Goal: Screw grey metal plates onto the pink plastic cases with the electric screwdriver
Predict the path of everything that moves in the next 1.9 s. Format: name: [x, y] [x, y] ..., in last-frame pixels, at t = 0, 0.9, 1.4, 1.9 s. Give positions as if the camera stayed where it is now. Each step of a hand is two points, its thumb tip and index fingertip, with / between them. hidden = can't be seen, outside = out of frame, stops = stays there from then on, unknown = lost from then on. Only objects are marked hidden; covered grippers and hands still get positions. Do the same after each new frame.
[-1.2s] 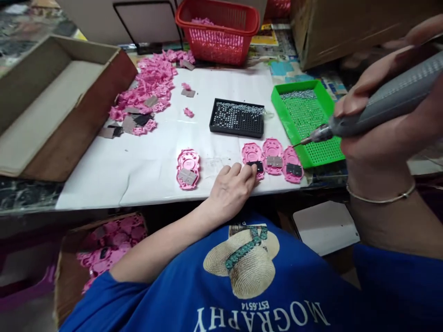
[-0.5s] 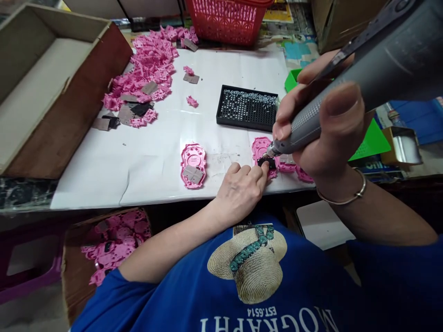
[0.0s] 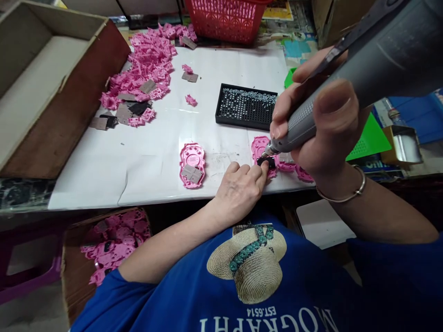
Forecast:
grey electric screwdriver: [350, 83] hidden hidden outside
pink plastic case with grey plate: [192, 165] [185, 172] [231, 168] [239, 161]
left hand: [261, 175]/[265, 164] [206, 185]/[205, 156] [227, 183]/[233, 155] [228, 177]/[237, 171]

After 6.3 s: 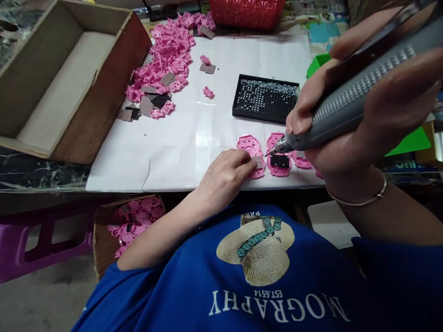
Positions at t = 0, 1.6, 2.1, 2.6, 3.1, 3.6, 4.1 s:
grey electric screwdriver: hidden [401, 91] [384, 92] [367, 92] [350, 92] [337, 90] [367, 66]
left hand: [251, 168]/[259, 165] [258, 167]/[259, 161] stops

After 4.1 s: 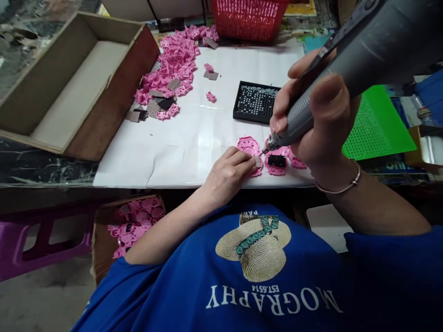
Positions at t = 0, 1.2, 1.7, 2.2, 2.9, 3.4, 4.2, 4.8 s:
grey electric screwdriver: [339, 76] outside outside [418, 97] [318, 106] outside outside outside
left hand: [259, 168]/[258, 166] [255, 163]/[259, 160] [256, 164]/[259, 158] [252, 165]/[256, 161] stops
right hand: [323, 77]/[295, 77] outside outside unknown

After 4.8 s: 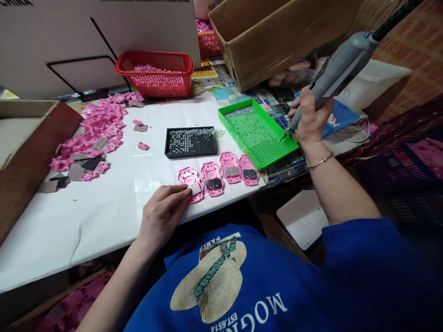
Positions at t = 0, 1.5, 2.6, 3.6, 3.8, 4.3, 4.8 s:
grey electric screwdriver: [335, 76] [328, 75] hidden [133, 175] [132, 172] [289, 78] [332, 73]
left hand: [190, 198]/[195, 192] [190, 198]/[194, 194] [187, 197]/[187, 181] [184, 198]/[183, 176] stops

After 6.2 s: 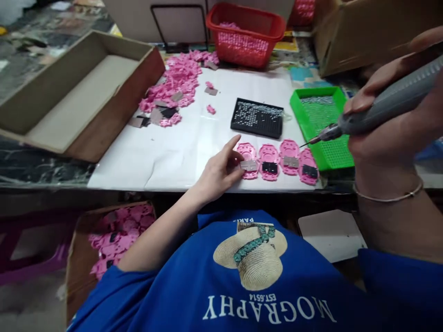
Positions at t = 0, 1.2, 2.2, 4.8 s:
grey electric screwdriver: [398, 100] [255, 105] outside outside
left hand: [241, 171]/[242, 136] [240, 171]/[237, 127] [275, 182]/[284, 161] unknown
right hand: outside/[422, 46] [230, 112]/[240, 131] [299, 176]/[320, 144] unknown

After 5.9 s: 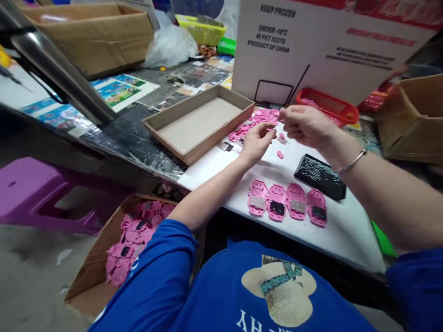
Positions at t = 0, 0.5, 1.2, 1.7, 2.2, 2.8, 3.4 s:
left hand: [276, 131]/[278, 128] [299, 165]/[298, 162] [274, 167]/[274, 166] [264, 204]/[264, 194] stops
right hand: [279, 107]/[290, 118] [303, 152]/[301, 163] [276, 155]/[281, 161] [256, 175]/[262, 173] [254, 176]/[257, 175] [252, 177]/[256, 174] [265, 164]/[263, 163]

